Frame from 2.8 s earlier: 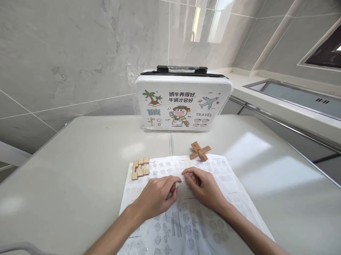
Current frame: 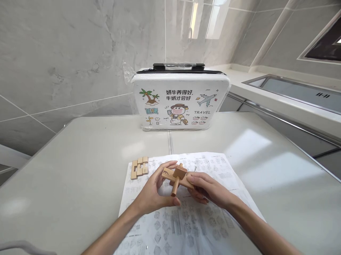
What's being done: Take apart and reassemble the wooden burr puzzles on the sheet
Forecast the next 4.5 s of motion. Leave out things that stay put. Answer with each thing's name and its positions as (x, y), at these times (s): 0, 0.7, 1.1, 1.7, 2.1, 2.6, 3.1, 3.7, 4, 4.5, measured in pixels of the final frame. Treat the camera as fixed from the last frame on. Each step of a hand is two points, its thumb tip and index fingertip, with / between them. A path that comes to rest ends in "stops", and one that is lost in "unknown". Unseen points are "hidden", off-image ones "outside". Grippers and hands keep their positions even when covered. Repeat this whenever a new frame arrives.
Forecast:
three-piece wooden cross burr puzzle: (178, 177) (178, 178) (179, 177) (176, 177) (175, 179) (176, 181) stops
left hand: (183, 205)/(177, 163) (188, 200)/(177, 163) (188, 201)/(179, 162) (184, 191)/(171, 159) (184, 198)/(171, 160) (185, 203)/(172, 162) (184, 205)/(173, 163) (180, 192)/(177, 166) (183, 199)/(178, 169) (186, 206)/(174, 165)
right hand: (186, 176)/(194, 191) (186, 171)/(183, 176) (187, 173)/(186, 178) (186, 178)/(183, 177) (187, 179)/(182, 178) (187, 181)/(183, 181) (185, 182)/(181, 182) (188, 183)/(188, 179) (184, 180)/(185, 189) (184, 178)/(188, 188)

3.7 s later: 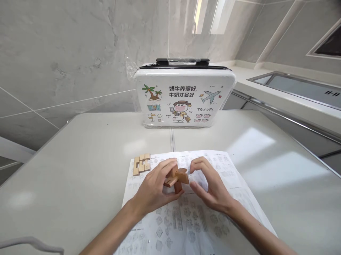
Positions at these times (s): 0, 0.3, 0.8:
left hand: (181, 189)/(179, 163) (184, 196)/(180, 165) (188, 202)/(176, 162)
right hand: (190, 180)/(190, 176) (185, 176)/(187, 186) (186, 174)/(190, 185)

